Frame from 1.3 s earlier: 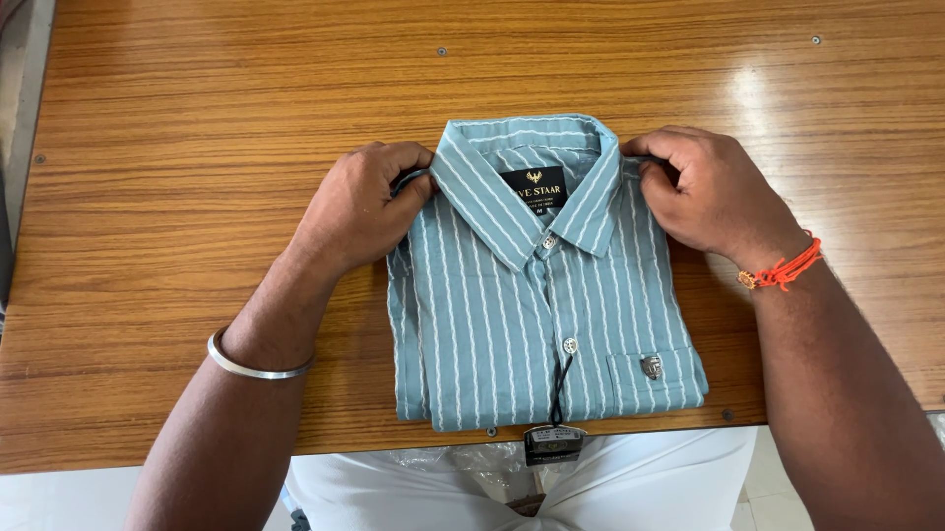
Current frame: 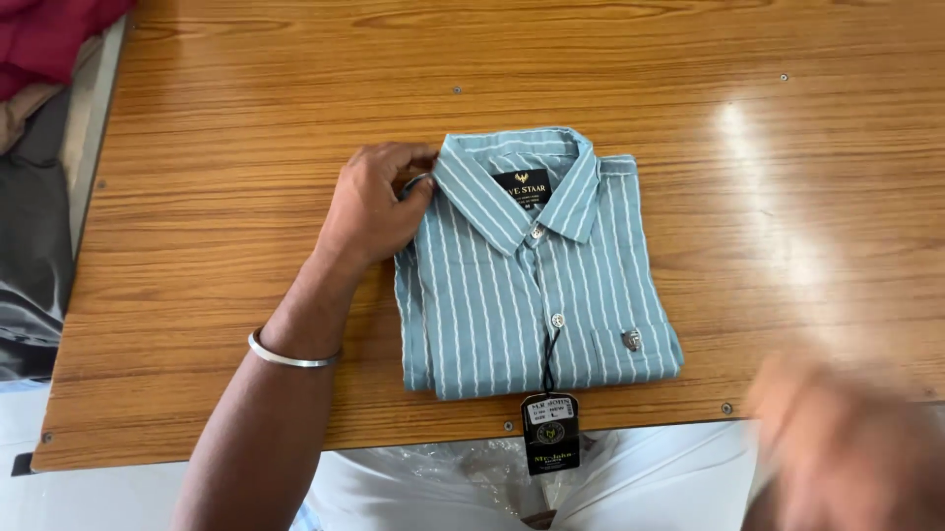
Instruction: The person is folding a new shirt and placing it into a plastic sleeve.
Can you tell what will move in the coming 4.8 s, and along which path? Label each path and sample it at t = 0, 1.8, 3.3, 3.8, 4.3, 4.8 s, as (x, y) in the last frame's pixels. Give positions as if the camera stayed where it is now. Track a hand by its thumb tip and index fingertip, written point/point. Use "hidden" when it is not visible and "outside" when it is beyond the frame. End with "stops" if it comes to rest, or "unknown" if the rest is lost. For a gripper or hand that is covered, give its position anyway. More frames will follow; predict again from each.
clear plastic sleeve: hidden (642, 102) (476, 155) (452, 149) (431, 172) (567, 367)
left hand: (427, 178)/(430, 154) (413, 141)/(419, 117) (307, 130)/(277, 79) (283, 126)/(256, 79) (133, 101)/(214, 97) (316, 126)/(340, 164)
right hand: (744, 362)/(756, 319) outside (748, 121)/(666, 180) (655, 207)/(637, 182) (706, 146)/(702, 155) (700, 221)/(677, 240)

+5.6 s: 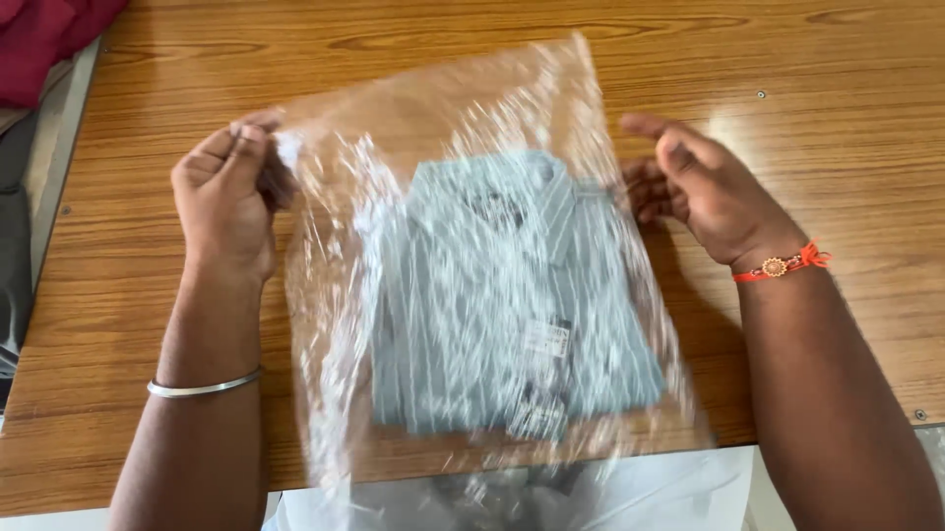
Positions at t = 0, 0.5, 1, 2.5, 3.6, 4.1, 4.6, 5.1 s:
folded teal striped shirt: (511, 298) (511, 298) (511, 298) (490, 318) (658, 222) (612, 259) (581, 286) (526, 332)
clear plastic sleeve: (480, 280) (454, 248) (427, 247) (287, 162) (303, 182) (308, 174) (336, 176) (345, 170)
left hand: (262, 129)/(284, 129) (165, 117)/(192, 123) (166, 118)/(173, 117) (358, 218)/(351, 180) (415, 250)/(400, 177) (403, 231)/(412, 191) (400, 225)/(423, 180) (433, 254)/(455, 202)
right hand: (664, 140)/(624, 131) (636, 243)/(627, 128) (616, 192)/(604, 173) (574, 249)/(557, 232) (703, 199)/(702, 149) (688, 185)/(686, 161) (637, 202)/(622, 167) (554, 239)/(578, 146)

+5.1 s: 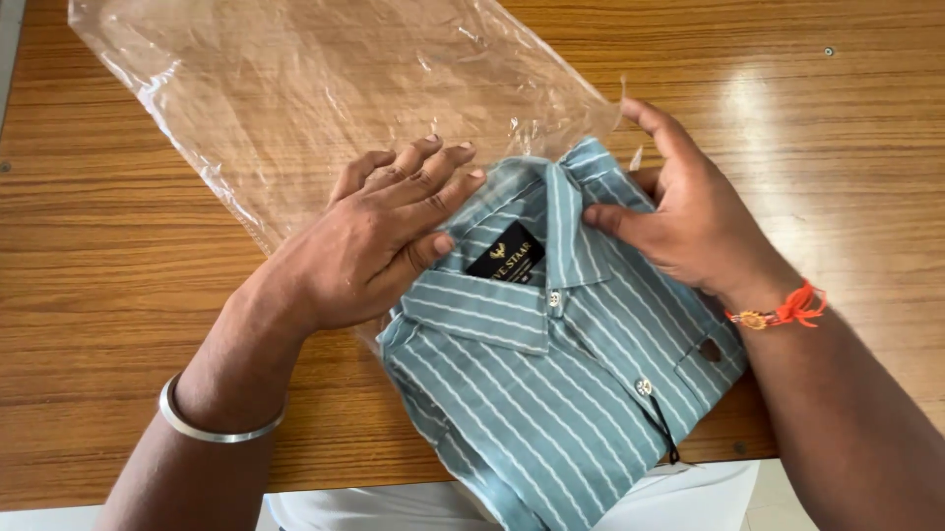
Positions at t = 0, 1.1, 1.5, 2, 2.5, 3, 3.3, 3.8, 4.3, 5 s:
folded teal striped shirt: (558, 332) (554, 313) (546, 314) (549, 263) (553, 247) (559, 256) (554, 246) (548, 248) (541, 245) (539, 243)
clear plastic sleeve: (347, 133) (431, 146) (437, 146) (401, 153) (412, 155) (420, 161) (415, 160) (430, 163) stops
left hand: (451, 237)/(477, 174) (447, 241)/(473, 204) (451, 251)/(483, 212) (461, 257)/(494, 206) (470, 269)/(499, 207) (480, 271)/(505, 218) (477, 271)/(505, 219) (483, 297)/(505, 243) (476, 292)/(506, 258) (483, 285)/(505, 261)
right hand: (587, 220)/(619, 110) (677, 291)/(720, 287) (646, 279)/(690, 304) (660, 164)/(671, 198) (645, 174)/(683, 170) (558, 466)/(514, 404) (526, 420)/(495, 385) (476, 443)/(424, 428) (443, 413)/(399, 386) (468, 384)/(453, 357)

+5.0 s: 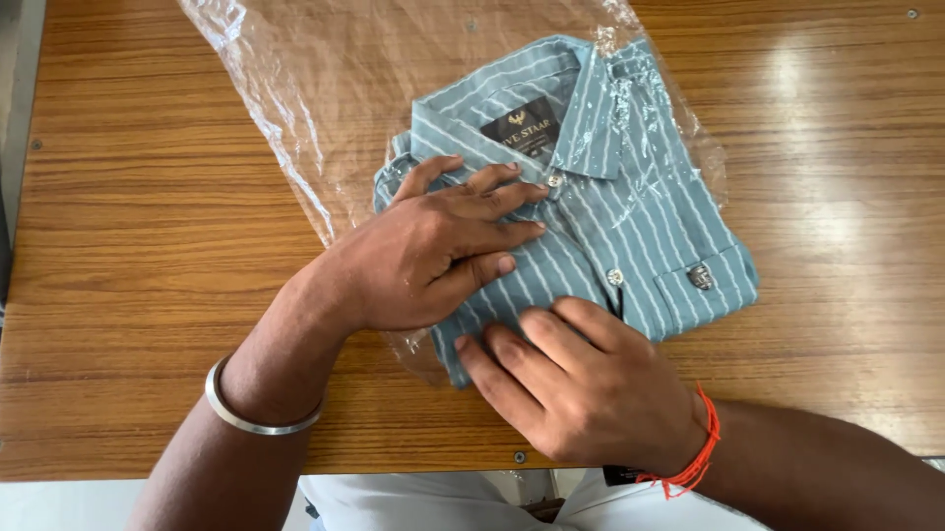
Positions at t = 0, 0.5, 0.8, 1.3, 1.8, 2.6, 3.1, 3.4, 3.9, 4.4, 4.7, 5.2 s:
folded teal striped shirt: (567, 218) (558, 223) (552, 222) (556, 223) (555, 209) (527, 212) (526, 295) (580, 314) (543, 101) (509, 168) (532, 208) (553, 209)
clear plastic sleeve: (458, 140) (445, 138) (445, 128) (448, 133) (468, 142) (477, 104) (504, 174) (505, 199) (551, 126) (557, 284) (547, 293) (561, 294)
left hand: (508, 262)/(530, 239) (502, 261)/(524, 238) (503, 271)/(531, 229) (499, 299)/(535, 219) (365, 364)/(320, 395) (338, 309)/(333, 329) (336, 354)/(357, 367) (198, 375)/(245, 376) outside (379, 416)/(360, 393) (402, 450)/(367, 395) (435, 166)/(357, 127)
right hand: (493, 363)/(477, 335) (524, 369)/(459, 354) (504, 401)/(475, 317) (750, 161)/(768, 117) (725, 197)/(760, 86) (668, 246)/(703, 133) (694, 333)/(735, 233) (902, 282)/(943, 126) outside (829, 339)/(859, 258) (738, 413)/(758, 340) (682, 147)/(723, 100)

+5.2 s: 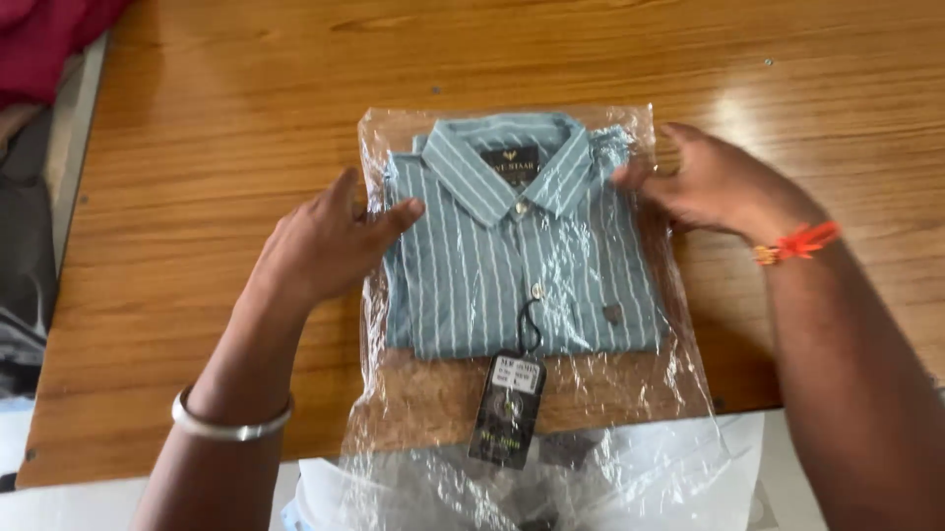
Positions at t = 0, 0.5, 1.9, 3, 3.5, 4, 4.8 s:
folded teal striped shirt: (520, 239) (519, 238) (526, 236) (524, 233) (525, 233) (513, 198) (524, 257)
clear plastic sleeve: (529, 310) (527, 295) (534, 300) (529, 297) (529, 297) (517, 259) (554, 308)
left hand: (411, 203)/(350, 177) (423, 200)/(381, 188) (423, 202)/(401, 163) (413, 189)/(406, 161) (416, 191)/(407, 178) (387, 177)/(379, 145) (427, 204)/(384, 141)
right hand: (612, 181)/(649, 144) (622, 183)/(672, 117) (624, 185)/(612, 162) (621, 178)/(607, 164) (623, 177)/(610, 165) (658, 152)/(633, 89) (626, 201)/(619, 144)

